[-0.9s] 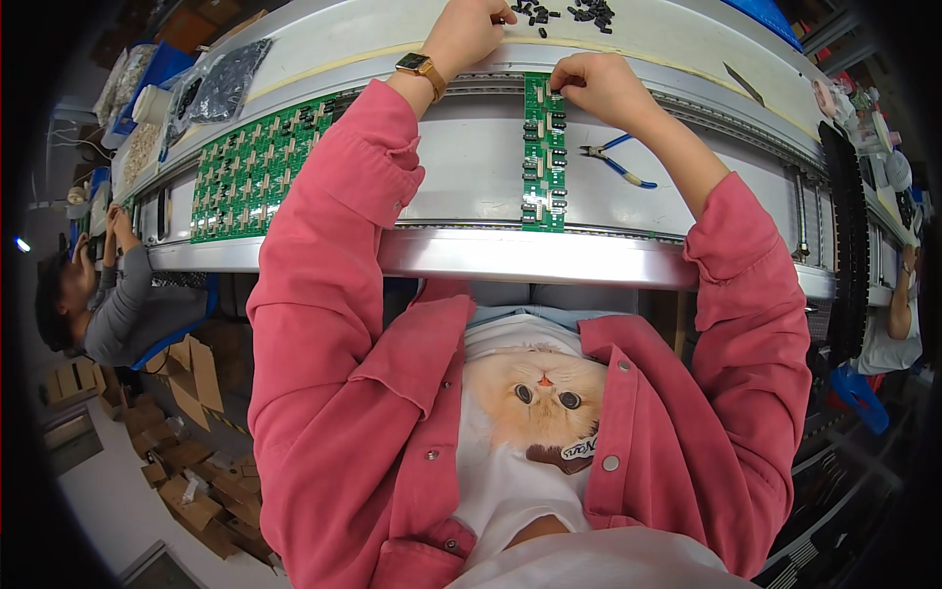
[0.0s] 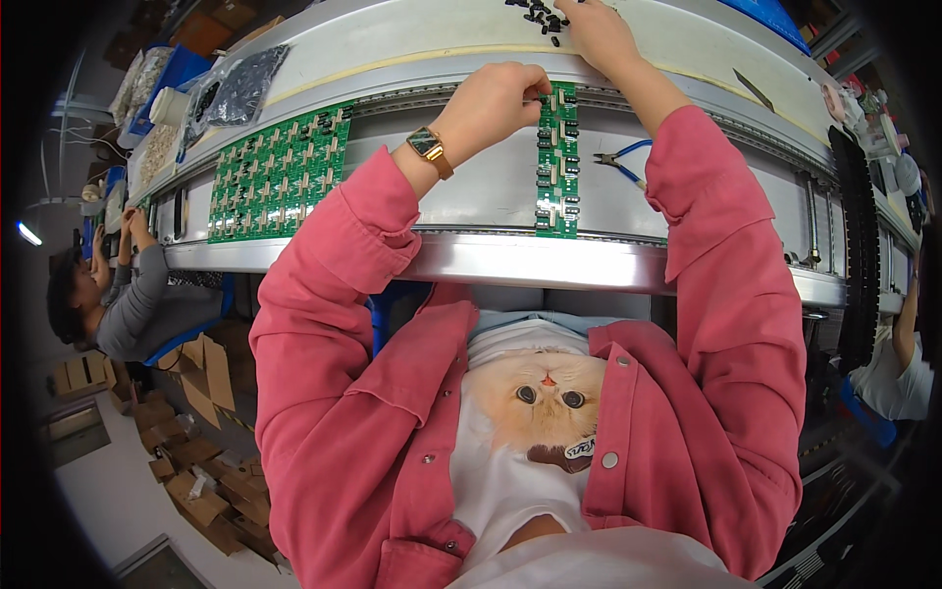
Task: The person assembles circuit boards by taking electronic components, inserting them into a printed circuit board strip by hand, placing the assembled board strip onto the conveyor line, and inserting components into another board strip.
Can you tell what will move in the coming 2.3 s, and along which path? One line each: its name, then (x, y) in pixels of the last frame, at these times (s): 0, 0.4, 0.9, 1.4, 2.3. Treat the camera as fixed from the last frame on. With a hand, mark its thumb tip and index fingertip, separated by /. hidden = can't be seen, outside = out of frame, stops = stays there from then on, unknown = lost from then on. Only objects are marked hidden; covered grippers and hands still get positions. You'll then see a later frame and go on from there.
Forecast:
small black capacitor: hidden (568, 21) (579, 30) (579, 70) (568, 91)
small black capacitor: hidden hidden hidden (554, 40) (552, 73)
left hand: (535, 103)/(540, 95) (534, 100)/(535, 97) (535, 101)/(537, 97) (544, 41)/(546, 33) (542, 76)/(548, 68)
right hand: (569, 25)/(567, 27) (562, 28)/(559, 27) (572, 42)/(568, 37) (587, 78)/(571, 70) (582, 94)/(569, 95)

